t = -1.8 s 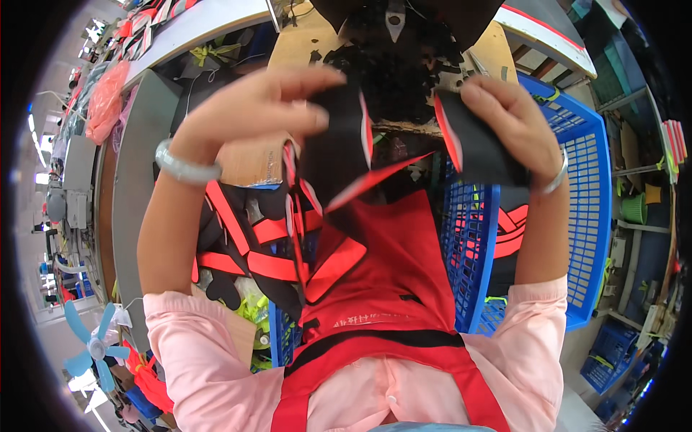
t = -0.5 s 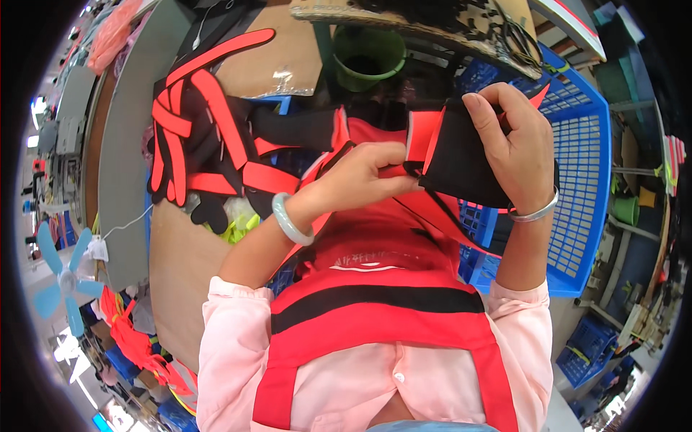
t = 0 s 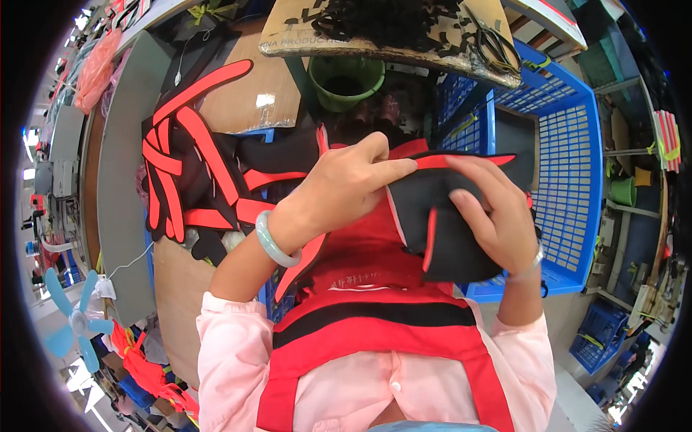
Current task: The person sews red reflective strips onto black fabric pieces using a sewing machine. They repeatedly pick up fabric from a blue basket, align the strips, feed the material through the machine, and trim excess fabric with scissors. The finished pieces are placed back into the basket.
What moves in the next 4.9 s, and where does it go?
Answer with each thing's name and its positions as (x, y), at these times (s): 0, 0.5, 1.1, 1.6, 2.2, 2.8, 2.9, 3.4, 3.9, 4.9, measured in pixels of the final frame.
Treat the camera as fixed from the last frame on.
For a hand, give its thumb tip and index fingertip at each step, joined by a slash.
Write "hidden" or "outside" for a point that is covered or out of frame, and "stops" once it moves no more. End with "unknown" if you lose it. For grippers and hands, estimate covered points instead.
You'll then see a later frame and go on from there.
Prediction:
stack of black fabric pieces with red edges: (449, 227) (460, 190) outside outside outside (384, 179) (376, 174) (546, 288) (499, 116) outside
bunch of red and black fabric strips: (322, 221) (335, 212) (364, 75) (369, 49) (359, 61) (300, 69) (259, 68) (354, 183) (359, 78) (363, 8)
left hand: (375, 174)/(413, 162) (376, 170)/(377, 157) (392, 4)/(385, 7) outside outside (232, 22)/(225, 11) (157, 44)/(149, 39) (335, 153)/(366, 140) (388, 58)/(380, 39) outside
right hand: (449, 201)/(451, 174) (450, 158)/(469, 158) (456, 1)/(471, 14) outside/(462, 3) (502, 24)/(512, 40) (368, 118)/(363, 104) (362, 90)/(357, 76) (494, 166)/(490, 148) (464, 81)/(458, 76) outside/(459, 2)

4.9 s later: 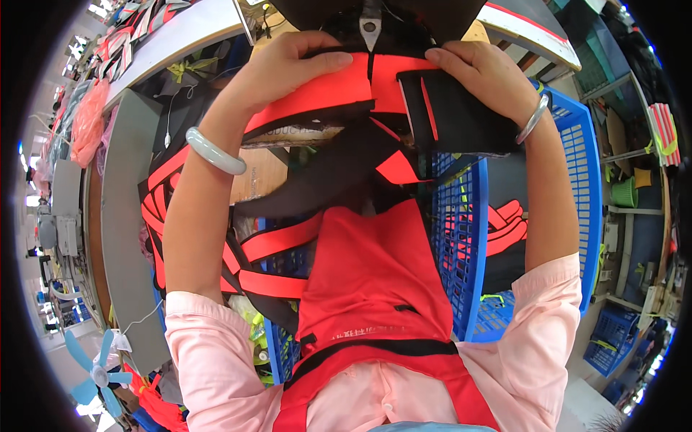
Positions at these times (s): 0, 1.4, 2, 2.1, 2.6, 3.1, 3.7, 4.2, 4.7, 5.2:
black-handled scissors: (479, 97) (479, 97) (479, 97) (479, 97) (479, 97) (479, 97) (478, 96) (458, 186) (396, 203) (401, 203)
stack of black fabric pieces with red edges: (460, 117) (438, 321) (436, 144) (433, 132) (439, 108) (516, 255) (522, 294) stops
bunch of red and black fabric strips: (330, 92) (305, 243) (302, 121) (301, 111) (294, 89) (267, 165) (315, 197) (323, 194) (335, 219) (324, 200)
left hand: (347, 61)/(339, 56) (336, 190)/(334, 172) (330, 67)/(319, 69) (329, 59)/(320, 63) (328, 43)/(321, 47) (303, 105)/(295, 106) (345, 131)/(330, 128) (345, 129)/(331, 130) (364, 155)/(357, 147) (356, 134)/(346, 127)
right hand: (432, 55)/(441, 61) (419, 205)/(420, 192) (422, 66)/(435, 83) (419, 61)/(431, 78) (420, 45)/(432, 61) (505, 193)/(515, 206) (494, 114)/(504, 104) (443, 201)/(453, 172) (378, 238)/(405, 190) (384, 223)/(408, 205)

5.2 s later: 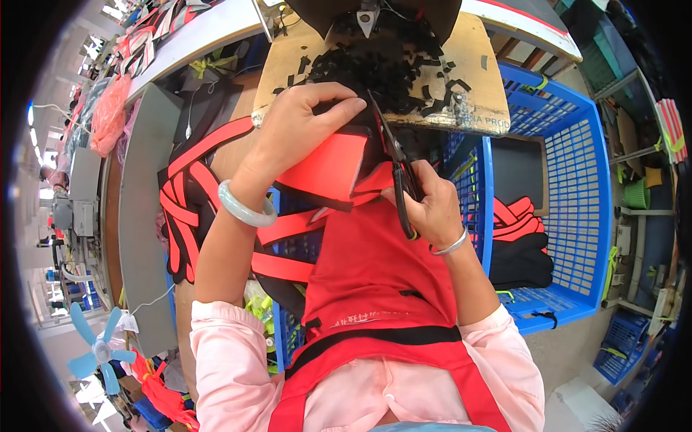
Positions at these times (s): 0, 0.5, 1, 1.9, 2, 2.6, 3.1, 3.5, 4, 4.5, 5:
black-handled scissors: (399, 167) (412, 148) (477, 89) stops
bunch of red and black fabric strips: (330, 165) (320, 146) (324, 89) (286, 229) (284, 236) (276, 244) (295, 110) (294, 79) (291, 69) (302, 177) (315, 230)
red and black fabric pieces: hidden hidden hidden (367, 217) (368, 219) (412, 229) (412, 98) (403, 79) (406, 68) (453, 128) (484, 156)
left hand: (358, 107)/(350, 104) (340, 88)/(335, 85) (349, 40)/(339, 37) (317, 177)/(322, 164) (317, 190)/(323, 172) (324, 200)/(330, 183) (333, 59)/(318, 70) (332, 45)/(325, 52) (322, 32)/(322, 36) (369, 125)/(390, 132) (385, 185)/(382, 190)
right hand: (386, 191)/(409, 178) (403, 166)/(423, 163) (475, 101)/(493, 106) (353, 187)/(341, 171) (358, 186)/(346, 171) (406, 188)/(421, 184) (411, 59)/(422, 70) (402, 43)/(411, 54) (413, 32)/(421, 40) (444, 62)/(442, 91) (518, 105)/(510, 116)

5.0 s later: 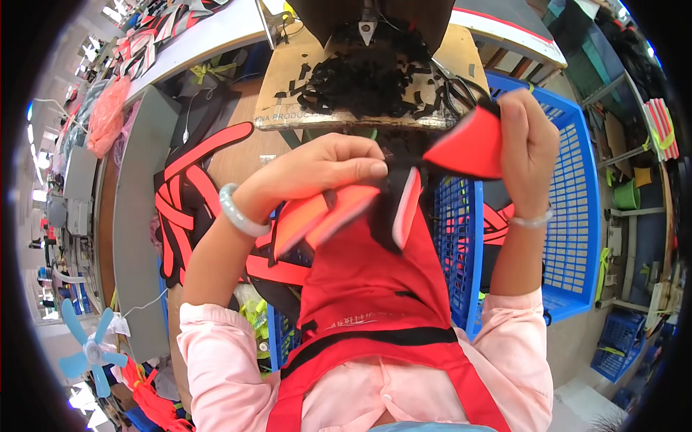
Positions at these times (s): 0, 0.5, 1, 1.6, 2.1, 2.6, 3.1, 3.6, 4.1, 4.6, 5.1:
bunch of red and black fabric strips: (319, 216) (305, 275) (287, 289) (369, 279) (273, 284) (325, 120) (322, 97) (307, 80) (335, 242) (372, 254) (375, 242)
red and black fabric pieces: (474, 146) (413, 233) (393, 283) (431, 280) (362, 276) (414, 107) (408, 78) (430, 60) (504, 247) stops
left hand: (385, 174)/(382, 181) (347, 223)/(330, 212) (321, 223)/(302, 235) (384, 218)/(377, 228) (271, 204)/(247, 230) (338, 65)/(318, 78) (331, 45)/(327, 47) (311, 36)/(306, 36) (333, 186)/(323, 194) (377, 201)/(369, 209) (385, 200)/(361, 211)
right hand: (502, 100)/(495, 111) (407, 216)/(395, 193) (391, 270)/(383, 239) (424, 265)/(409, 244) (379, 236)/(398, 221) (411, 88)/(425, 87) (410, 61)/(423, 63) (441, 42)/(453, 47) (493, 215)/(495, 214) (391, 236)/(410, 246) (407, 180)/(397, 178)

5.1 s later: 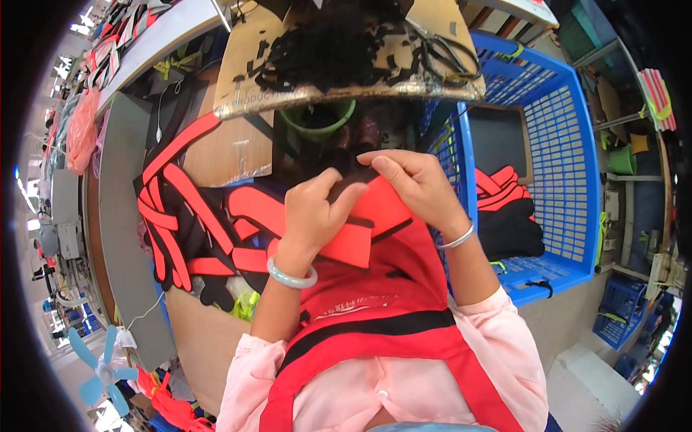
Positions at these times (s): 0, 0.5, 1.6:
black-handled scissors: (444, 52) (450, 53) (403, 225)
bunch of red and black fabric strips: (355, 229) (316, 197) (337, 245)
left hand: (361, 181)/(337, 196) (322, 141)/(295, 165) (358, 202)/(327, 212)
right hand: (383, 157)/(373, 155) (464, 72)/(473, 61) (400, 248)/(415, 224)

